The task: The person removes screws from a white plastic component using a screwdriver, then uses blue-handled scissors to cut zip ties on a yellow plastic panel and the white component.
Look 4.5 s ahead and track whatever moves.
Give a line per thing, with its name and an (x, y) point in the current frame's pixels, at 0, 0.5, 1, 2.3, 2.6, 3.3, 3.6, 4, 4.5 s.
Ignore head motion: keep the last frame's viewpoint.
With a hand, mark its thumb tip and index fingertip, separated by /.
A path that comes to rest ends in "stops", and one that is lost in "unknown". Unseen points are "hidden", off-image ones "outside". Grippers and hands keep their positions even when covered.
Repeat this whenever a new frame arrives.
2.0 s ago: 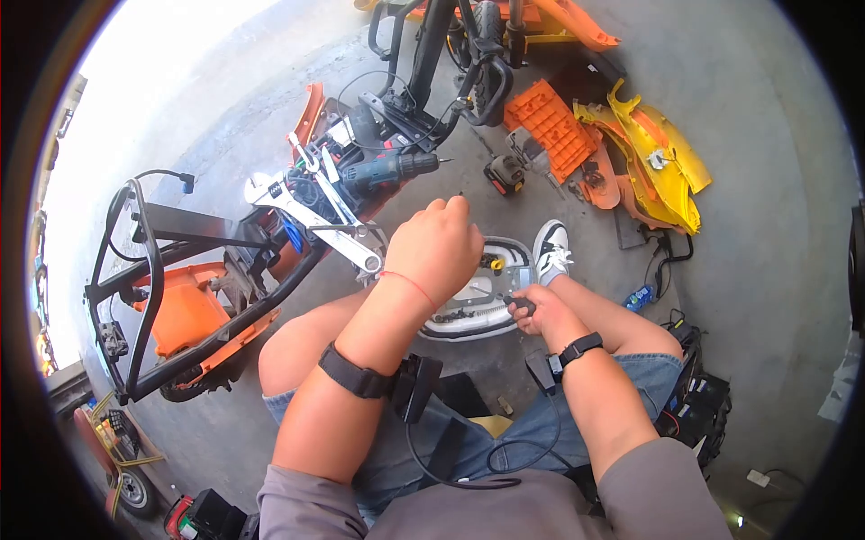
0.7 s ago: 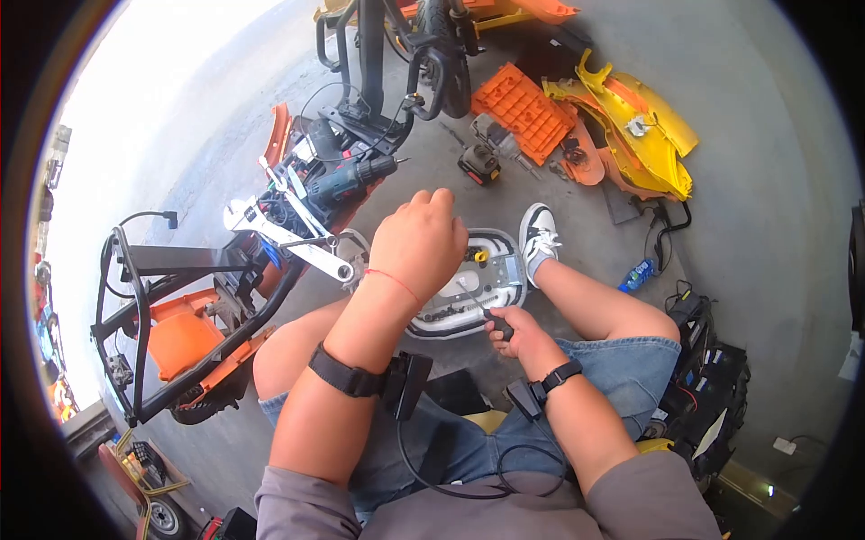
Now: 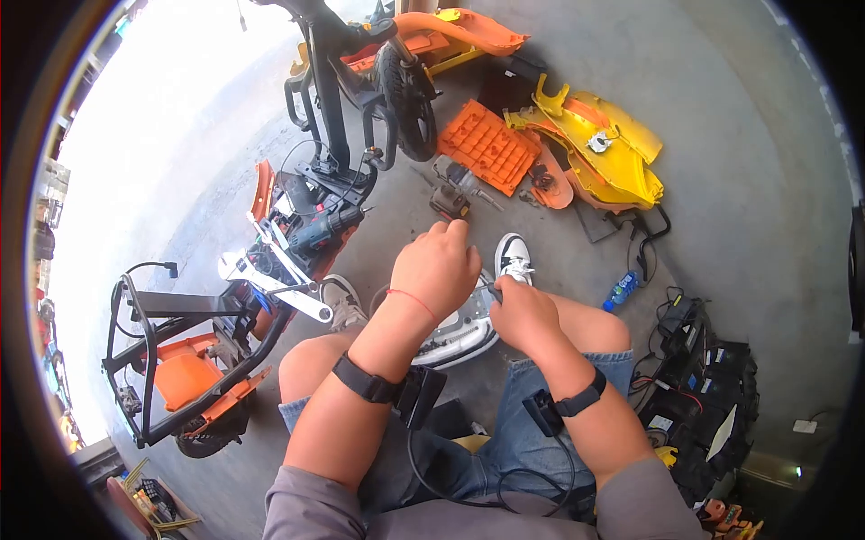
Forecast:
black-handled screwdriver: (492, 290) (428, 278) (369, 269) (296, 262) stops
blue-handled scissors: (261, 296) (261, 296) (261, 296) (261, 296) (261, 296) (261, 296) (261, 296) (258, 297) (268, 319)
left hand: (469, 251)/(459, 236) (516, 237)/(513, 220) (482, 218)/(477, 211) (425, 252)/(417, 251) (420, 265)/(416, 258) (414, 262)/(410, 251) (416, 261)/(413, 251) (401, 260)/(397, 251) (405, 255)/(401, 245)
right hand: (497, 303)/(502, 289) (461, 304)/(457, 285) (437, 292)/(431, 267) (306, 271)/(314, 254) (303, 266)/(317, 257) (312, 318)/(318, 294) (289, 320)/(287, 296) (271, 320)/(261, 310) (271, 323)/(263, 319)

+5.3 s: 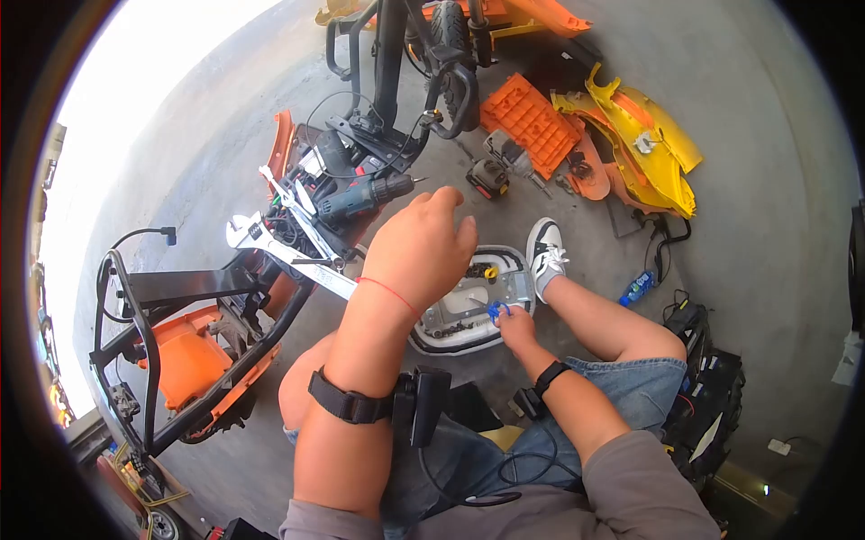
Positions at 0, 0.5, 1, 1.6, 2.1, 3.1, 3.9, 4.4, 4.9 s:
blue-handled scissors: (493, 310) (489, 315) (490, 311) (488, 320) (484, 303) (515, 214) (524, 205) (533, 195) (523, 186)
left hand: (466, 222)/(453, 206) (472, 224)/(458, 210) (470, 227)/(454, 215) (467, 233)/(453, 215) (487, 246)/(475, 225) (535, 209)/(541, 206) (568, 225)/(561, 196) (559, 204)/(545, 249) (552, 195)/(526, 231)
right hand: (501, 310)/(500, 314) (495, 319)/(499, 318) (499, 313)/(503, 314) (494, 325)/(499, 326) (493, 310)/(496, 312) (552, 252)/(532, 241) (570, 202)/(562, 219) (581, 192)/(570, 210) (573, 192)/(544, 225)

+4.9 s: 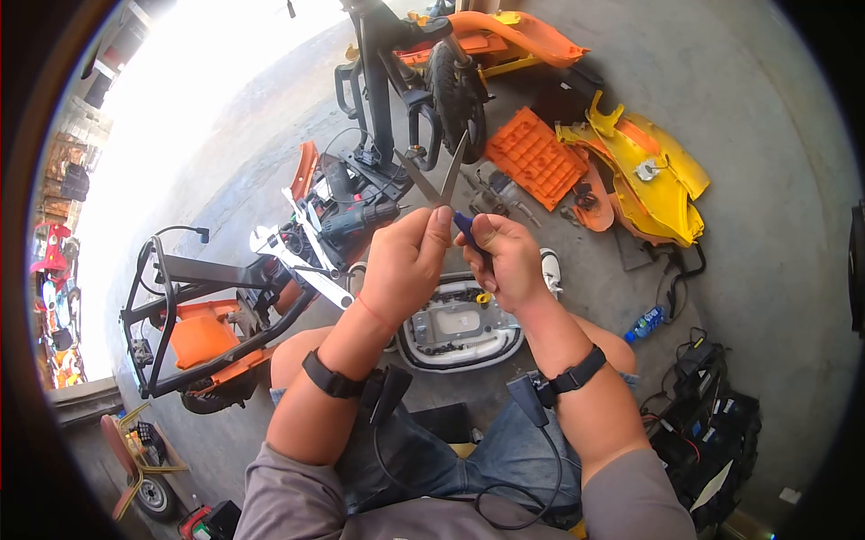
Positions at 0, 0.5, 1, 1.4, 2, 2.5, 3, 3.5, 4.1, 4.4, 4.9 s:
blue-handled scissors: (446, 208) (439, 211) (436, 217) (429, 216) (428, 217) (456, 260) (472, 285) (469, 292) (465, 298) (470, 291) (479, 281)
left hand: (446, 212)/(437, 245) (439, 214)/(433, 243) (439, 221)/(424, 252) (433, 222)/(419, 255) (430, 218)/(414, 251) (445, 274)/(434, 275) (463, 296)/(452, 287) (466, 301)/(454, 286) (472, 305)/(455, 287) (478, 304)/(462, 281) (470, 291)/(488, 264)
right hand: (481, 210)/(461, 241) (467, 219)/(443, 250) (464, 220)/(446, 254) (453, 229)/(433, 259) (458, 221)/(440, 253) (479, 223)/(458, 238) (460, 223)/(458, 259) (457, 227)/(460, 266) (447, 238)/(452, 274) (458, 231)/(461, 269) (467, 223)/(469, 264)

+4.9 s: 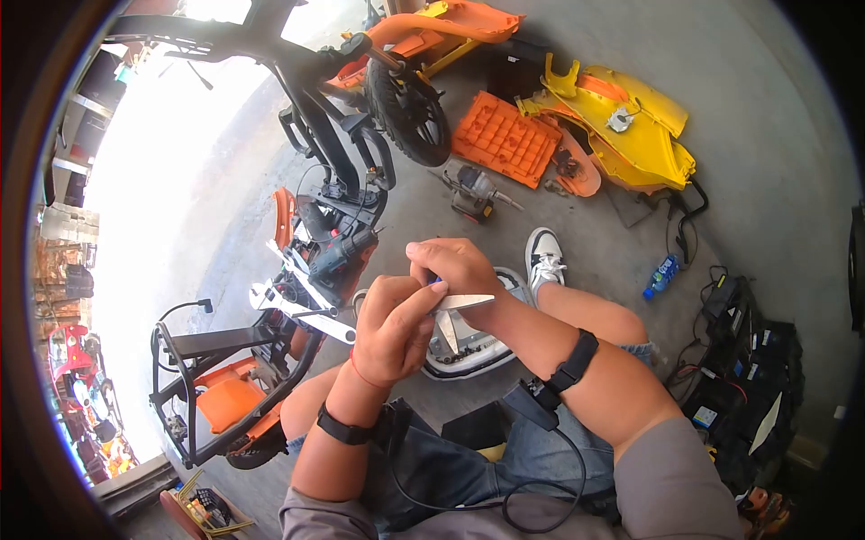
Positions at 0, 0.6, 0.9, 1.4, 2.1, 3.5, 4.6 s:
blue-handled scissors: (441, 301) (440, 320) (436, 324) (411, 292) (382, 272) (378, 268) (397, 239)
left hand: (434, 314)/(440, 285) (449, 330)/(455, 293) (443, 334)/(452, 304) (414, 316)/(407, 295) (370, 251)/(366, 240) (318, 240)/(331, 239) (312, 222)/(332, 207)
right hand: (416, 245)/(429, 285) (412, 251)/(428, 283) (406, 259)/(420, 288) (396, 252)/(401, 280) (407, 271)/(397, 246) (395, 289)/(386, 257) (424, 278)/(425, 247)

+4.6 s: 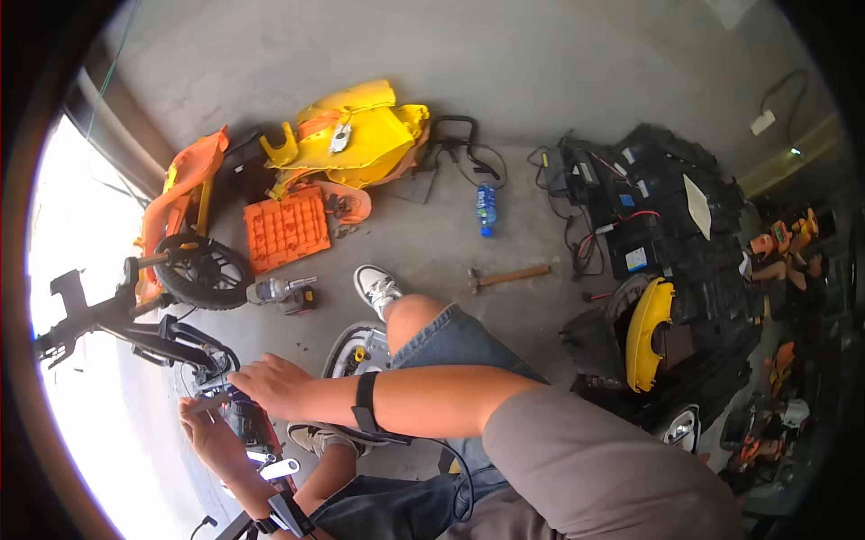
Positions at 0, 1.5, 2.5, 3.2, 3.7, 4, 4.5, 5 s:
blue-handled scissors: (220, 389) (639, 352) (639, 359) (642, 353) (638, 353) (639, 354) (640, 354) (640, 344)
left hand: (181, 415)/(186, 396) (330, 421)/(327, 411) (332, 350)/(328, 336) (346, 370)/(338, 359) (348, 376)/(341, 363) (352, 384)/(345, 370) (347, 395)/(339, 380) (347, 398)/(336, 385)
right hand: (257, 398)/(238, 380) (638, 352)/(642, 352) (639, 347)/(632, 354) (644, 344)/(633, 351) (636, 343)/(632, 348) (637, 345)/(634, 348) (639, 345)/(635, 349) (638, 336)/(634, 338)

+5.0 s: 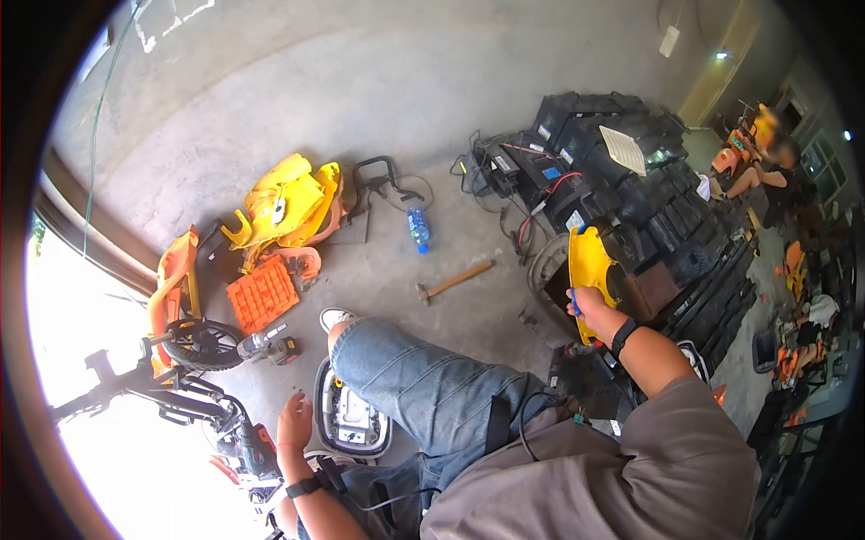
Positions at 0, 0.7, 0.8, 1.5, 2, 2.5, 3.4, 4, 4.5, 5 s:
blue-handled scissors: (574, 298) (595, 276) (590, 283) (317, 361) (367, 401) (369, 419) (373, 405) stops
small curved yellow plastic panel: (589, 277) (593, 300) (593, 300) (593, 300) (593, 300) hidden hidden hidden hidden hidden
left hand: (307, 402)/(302, 396) (310, 406)/(305, 400) (312, 410)/(307, 403) (285, 417)/(279, 410) (233, 440)/(227, 441) (225, 442)/(226, 442) (227, 441)/(233, 445) stops
right hand: (568, 291)/(567, 295) (590, 281)/(593, 287) (589, 289)/(595, 288) (336, 379)/(323, 359) (371, 400)/(377, 392) (370, 418)/(375, 410) (382, 409)/(387, 400) (380, 410)/(384, 403) stops

